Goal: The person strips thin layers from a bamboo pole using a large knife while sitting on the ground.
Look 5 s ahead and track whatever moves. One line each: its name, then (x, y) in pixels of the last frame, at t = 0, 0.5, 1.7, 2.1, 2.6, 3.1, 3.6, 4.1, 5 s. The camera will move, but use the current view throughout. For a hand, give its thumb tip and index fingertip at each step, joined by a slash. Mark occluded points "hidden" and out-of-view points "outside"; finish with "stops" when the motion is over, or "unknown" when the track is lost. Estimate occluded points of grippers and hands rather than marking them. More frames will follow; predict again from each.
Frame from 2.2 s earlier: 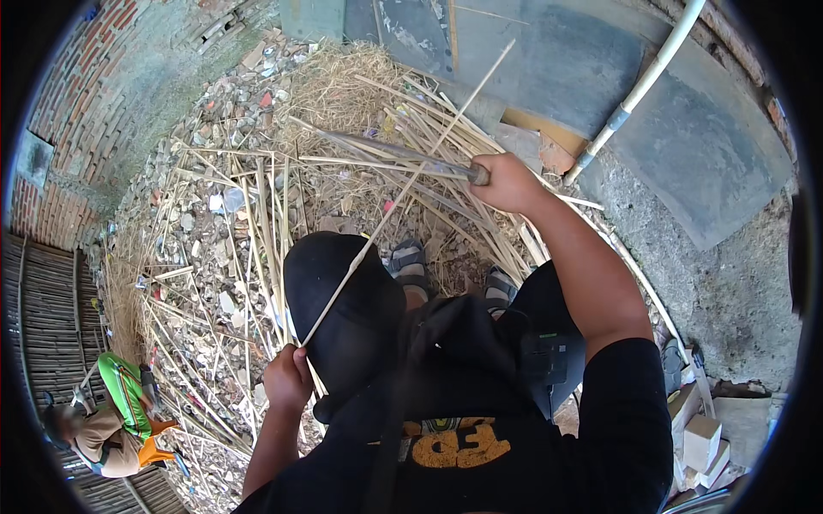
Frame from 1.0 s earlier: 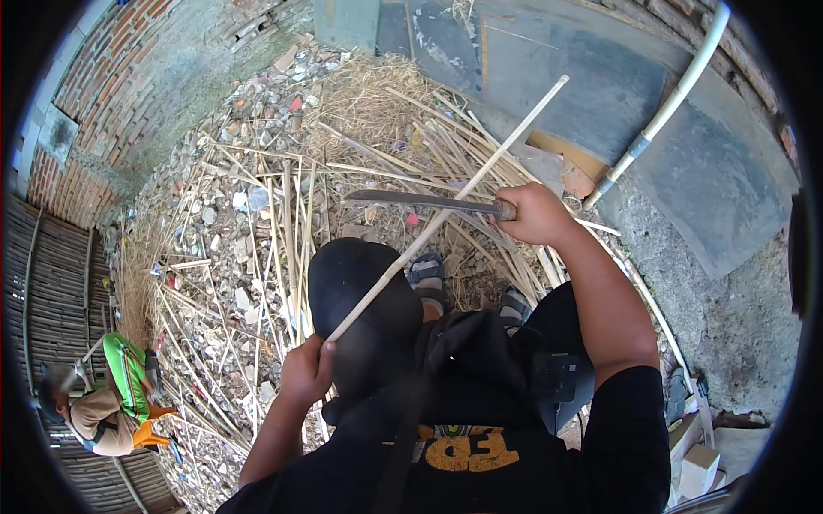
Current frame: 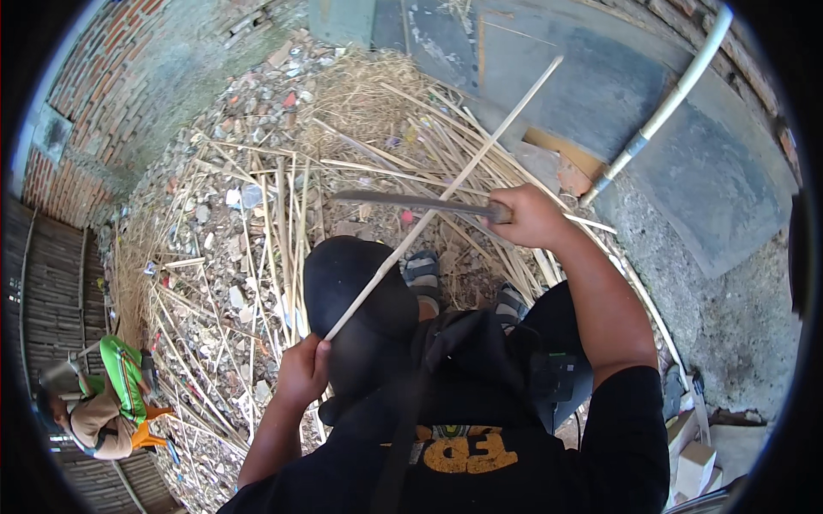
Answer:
large knife with wooden handle: (422, 202) (398, 227) (412, 196) (411, 191) (415, 187) (403, 200) (417, 175) (429, 171) (426, 182)
right hand: (485, 225)/(497, 213) (478, 239)/(479, 224) (476, 227)/(482, 217) (482, 228)/(483, 218) (486, 221)/(487, 212) (480, 224)/(480, 213) (489, 209)/(487, 191) (493, 212)/(495, 201) (499, 216)/(497, 209)

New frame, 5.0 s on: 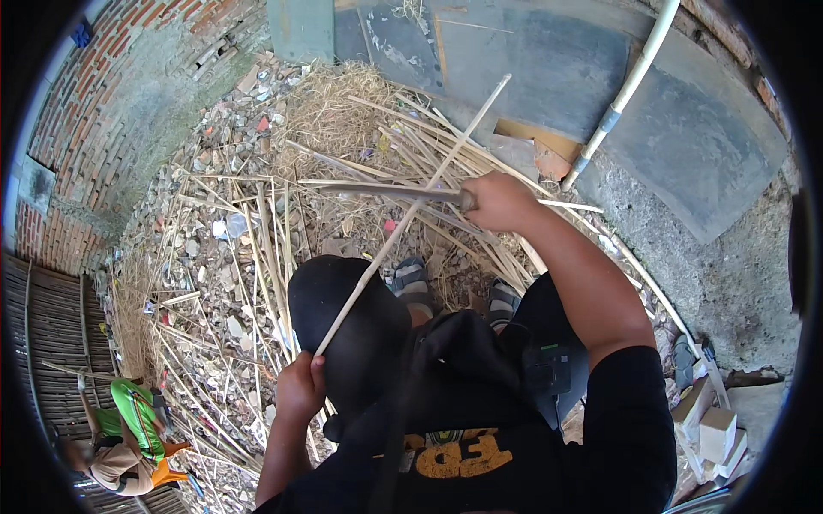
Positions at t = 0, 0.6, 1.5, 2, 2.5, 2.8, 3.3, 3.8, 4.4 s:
large knife with wooden handle: (396, 191) (381, 217) (394, 220) (393, 222) (391, 209) (393, 180) (396, 186) (427, 134) (428, 131)
long thin bamboo strip: (411, 212) (419, 212) (419, 221) (421, 223) (420, 210) (421, 204) (425, 206) (419, 232) (418, 232)
left hand: (320, 356)/(312, 370) (318, 355)/(310, 370) (324, 357)/(319, 363) (325, 354)/(319, 365) (321, 353)/(315, 367) (318, 351)/(310, 367) (321, 352)/(311, 369) (311, 368)/(303, 378) (298, 336)/(266, 310)
right hand: (475, 214)/(471, 207) (463, 227)/(459, 211) (461, 227)/(465, 213) (468, 231)/(464, 214) (463, 223)/(462, 210) (463, 212)/(460, 191) (461, 214)/(466, 198) (462, 207)/(468, 202) (462, 206)/(466, 199)

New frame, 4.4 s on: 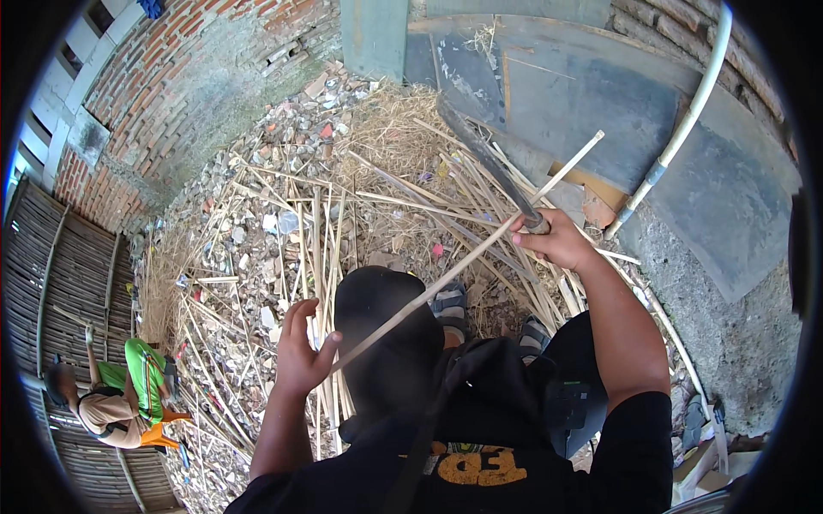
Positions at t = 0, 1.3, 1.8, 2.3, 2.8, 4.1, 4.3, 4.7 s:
large knife with wooden handle: (492, 166) (451, 230) (443, 255) (438, 255) (429, 246) (447, 242) (440, 249) (425, 253)
long thin bamboo strip: (469, 258) (449, 237) (451, 237) (451, 238) (454, 235) (457, 245) (457, 246) (460, 237)
left hand: (339, 334)/(314, 304) (357, 348)/(353, 352) (359, 346)/(352, 356) (362, 346)/(351, 356) (363, 344)/(352, 353) (368, 343)/(357, 353) (368, 343)/(357, 353) (369, 349)/(357, 355)
right hand: (513, 240)/(518, 234) (509, 256)/(517, 244) (505, 267)/(511, 255) (496, 271)/(507, 256) (494, 268)/(497, 257) (498, 270)/(503, 254) (497, 269)/(507, 257) (492, 273)/(497, 261)

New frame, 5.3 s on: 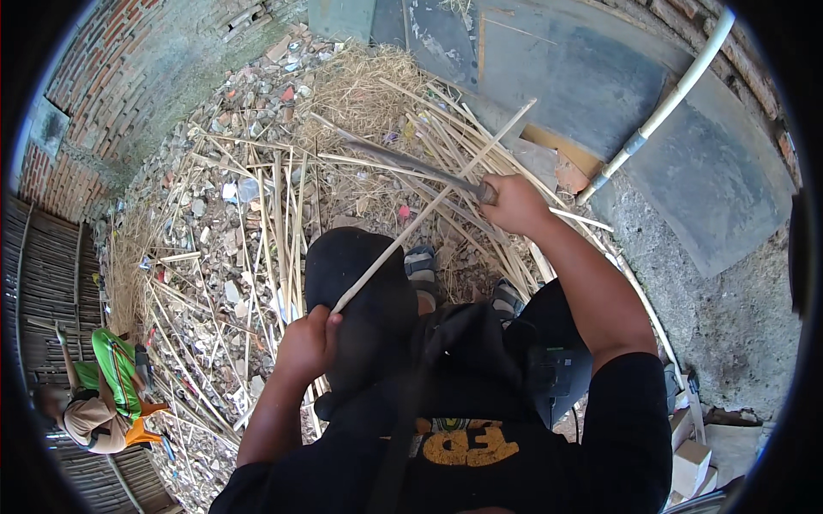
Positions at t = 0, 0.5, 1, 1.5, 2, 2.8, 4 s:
large knife with wooden handle: (419, 166) (419, 194) (418, 195) (409, 183) (396, 199) (406, 174) (401, 212)
right hand: (486, 208)/(488, 196) (479, 218)/(490, 211) (478, 220)/(490, 211) (475, 217)/(479, 208) (471, 224)/(468, 211) (473, 213)/(473, 198) (481, 222)/(479, 210)

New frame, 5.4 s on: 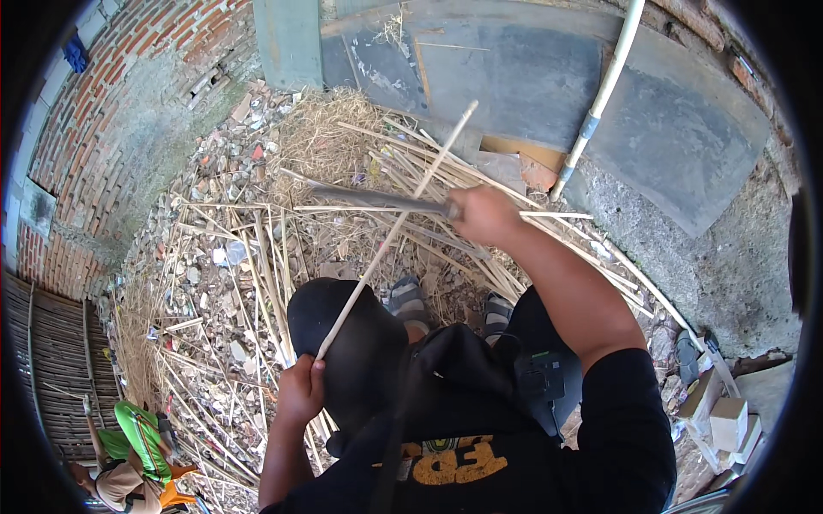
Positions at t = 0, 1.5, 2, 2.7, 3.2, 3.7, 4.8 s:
large knife with wooden handle: (386, 200) (407, 183) (402, 185) (415, 189) (389, 197) (384, 235) (429, 169)
long thin bamboo strip: (396, 227) (387, 246) (388, 254) (398, 250) (393, 243) (399, 245) (389, 257)
left hand: (320, 360)/(314, 372) (317, 378)/(311, 390) (316, 385)/(309, 395) (319, 376)/(312, 385) (314, 379)/(309, 389) (315, 378)/(308, 388) (301, 387)/(299, 397)
right hand: (457, 221)/(458, 211) (469, 211)/(467, 199) (469, 211)/(469, 201) (480, 216)/(476, 206) (464, 218)/(459, 207) (463, 227)/(458, 217) (491, 195)/(486, 187)

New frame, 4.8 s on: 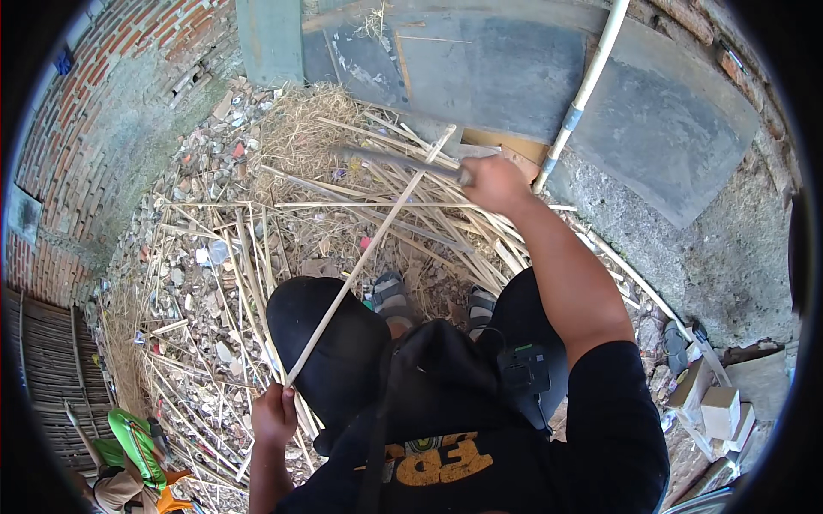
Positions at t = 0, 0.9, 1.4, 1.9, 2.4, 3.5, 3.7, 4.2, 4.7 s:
large knife with wooden handle: (405, 163) (462, 101) (364, 198) (354, 235) (364, 201) (347, 251) (359, 208) (341, 246) (383, 177)
right hand: (469, 188)/(464, 179) (484, 161)/(492, 153) (445, 210)/(442, 199) (438, 229)/(433, 219) (437, 223)/(431, 212) (424, 243)/(420, 230) (431, 226)/(430, 214) (420, 240)/(417, 227) (440, 209)/(440, 198)

